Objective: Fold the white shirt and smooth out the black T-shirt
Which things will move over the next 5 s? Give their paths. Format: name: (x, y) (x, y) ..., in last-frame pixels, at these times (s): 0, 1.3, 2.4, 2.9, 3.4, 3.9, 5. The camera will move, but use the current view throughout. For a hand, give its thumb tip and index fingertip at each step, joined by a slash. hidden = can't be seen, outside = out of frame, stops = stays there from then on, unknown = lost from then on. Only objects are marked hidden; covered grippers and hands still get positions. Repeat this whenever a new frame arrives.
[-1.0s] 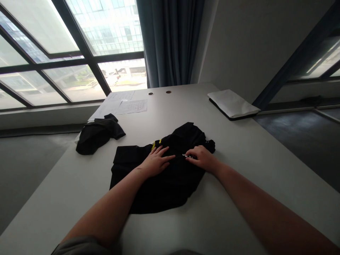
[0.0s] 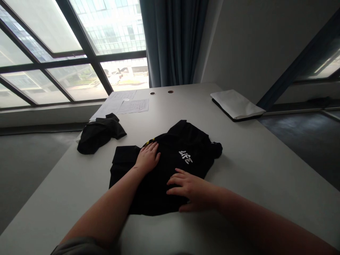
black T-shirt with white LIFE print: (166, 169) (171, 177) (173, 185) stops
left hand: (159, 153)/(160, 144) (163, 169)/(154, 174) (158, 152)/(153, 155) (153, 153)/(151, 159) (154, 155)/(152, 160) (154, 154)/(152, 159) (147, 153)/(141, 152)
right hand: (179, 210)/(167, 194) (199, 154)/(195, 156) (191, 154)/(189, 152) stops

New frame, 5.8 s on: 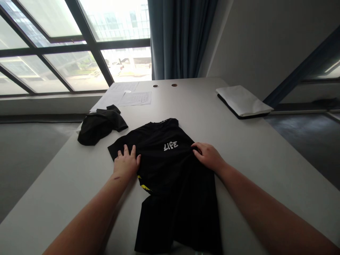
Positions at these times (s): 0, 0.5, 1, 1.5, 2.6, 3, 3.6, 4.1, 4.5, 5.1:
left hand: (139, 155)/(134, 146) (145, 153)/(142, 141) stops
right hand: (194, 151)/(191, 148) (195, 148)/(192, 145) (194, 149)/(193, 144) (194, 150)/(191, 146) (193, 155)/(185, 146) (192, 153)/(191, 152) (199, 147)/(190, 142) (182, 166)/(170, 165) (177, 174)/(168, 169) (178, 147)/(174, 143)

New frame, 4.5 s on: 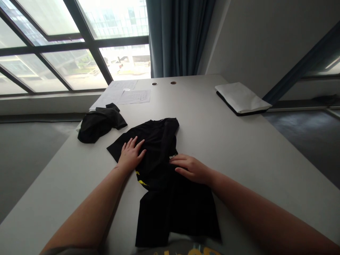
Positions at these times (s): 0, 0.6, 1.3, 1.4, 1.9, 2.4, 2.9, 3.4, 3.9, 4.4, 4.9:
black T-shirt with white LIFE print: (168, 180) (169, 178) (170, 177) (170, 177) (173, 174) (173, 174) stops
right hand: (175, 169)/(167, 165) (177, 144)/(173, 140) (182, 138)/(180, 139) (186, 136)/(184, 137) (207, 126)/(206, 125) (194, 130)/(194, 122) (204, 127)/(205, 117) (216, 120)/(218, 119) (202, 126)/(204, 118) (208, 122)/(205, 119) (204, 127)/(206, 121)

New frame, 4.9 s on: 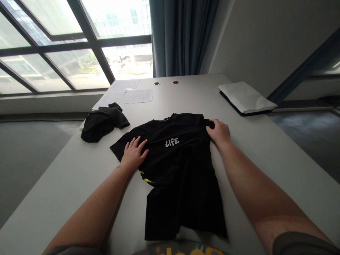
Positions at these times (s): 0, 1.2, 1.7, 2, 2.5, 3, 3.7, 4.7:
left hand: (147, 150)/(146, 140) (144, 147)/(141, 139) (146, 144)/(142, 136) (151, 135)/(148, 127) (143, 132)/(137, 126) (149, 132)/(145, 126) (151, 135)/(147, 127) (151, 135)/(147, 127)
right hand: (208, 127)/(209, 121) (197, 134)/(192, 128) (198, 130)/(202, 124) (203, 128)/(209, 122) (205, 128)/(210, 122) (195, 135)/(192, 126) (195, 135)/(192, 127) (196, 135)/(194, 130)

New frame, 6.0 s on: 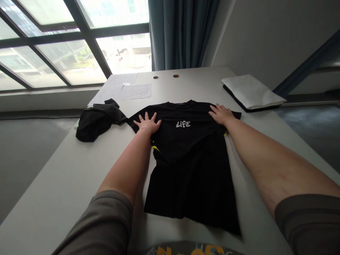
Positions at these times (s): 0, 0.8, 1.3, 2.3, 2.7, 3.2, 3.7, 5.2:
black T-shirt with white LIFE print: (189, 158) (192, 159) (189, 158) (188, 157) (189, 159) (190, 156) (191, 155) (185, 168)
left hand: (162, 120)/(156, 113) (168, 121)/(163, 116) (177, 112)/(173, 105) (173, 110)/(167, 104) (153, 115)/(148, 110) (138, 132)/(134, 125) (165, 158)/(174, 148) (143, 221)/(146, 206)
right hand: (208, 112)/(211, 105) (214, 111)/(214, 106) (213, 111)/(215, 105) (191, 108)/(193, 102) (192, 107)/(196, 101) (205, 110)/(206, 106) (222, 156)/(220, 149) (237, 218)/(223, 199)

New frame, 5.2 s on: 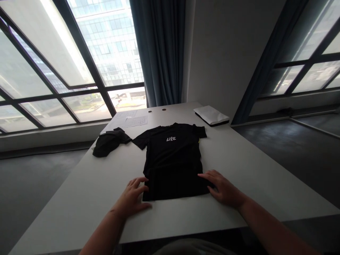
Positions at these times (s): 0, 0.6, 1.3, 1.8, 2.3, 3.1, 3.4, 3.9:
black T-shirt with white LIFE print: (172, 160) (176, 167) (176, 169) (176, 170) stops
left hand: (147, 205)/(149, 192) (136, 207)/(135, 211) (158, 191)/(160, 177) (148, 188)/(148, 176) (147, 180)/(147, 175) (143, 165)/(143, 160) (143, 160)/(142, 153) (145, 144)/(142, 141)
right hand: (208, 186)/(197, 175) (234, 188)/(228, 187) (205, 198)/(197, 183) (225, 208)/(217, 198) (216, 168)/(211, 164) (199, 141)/(199, 140) (200, 139)/(197, 138) (198, 137)/(197, 133)

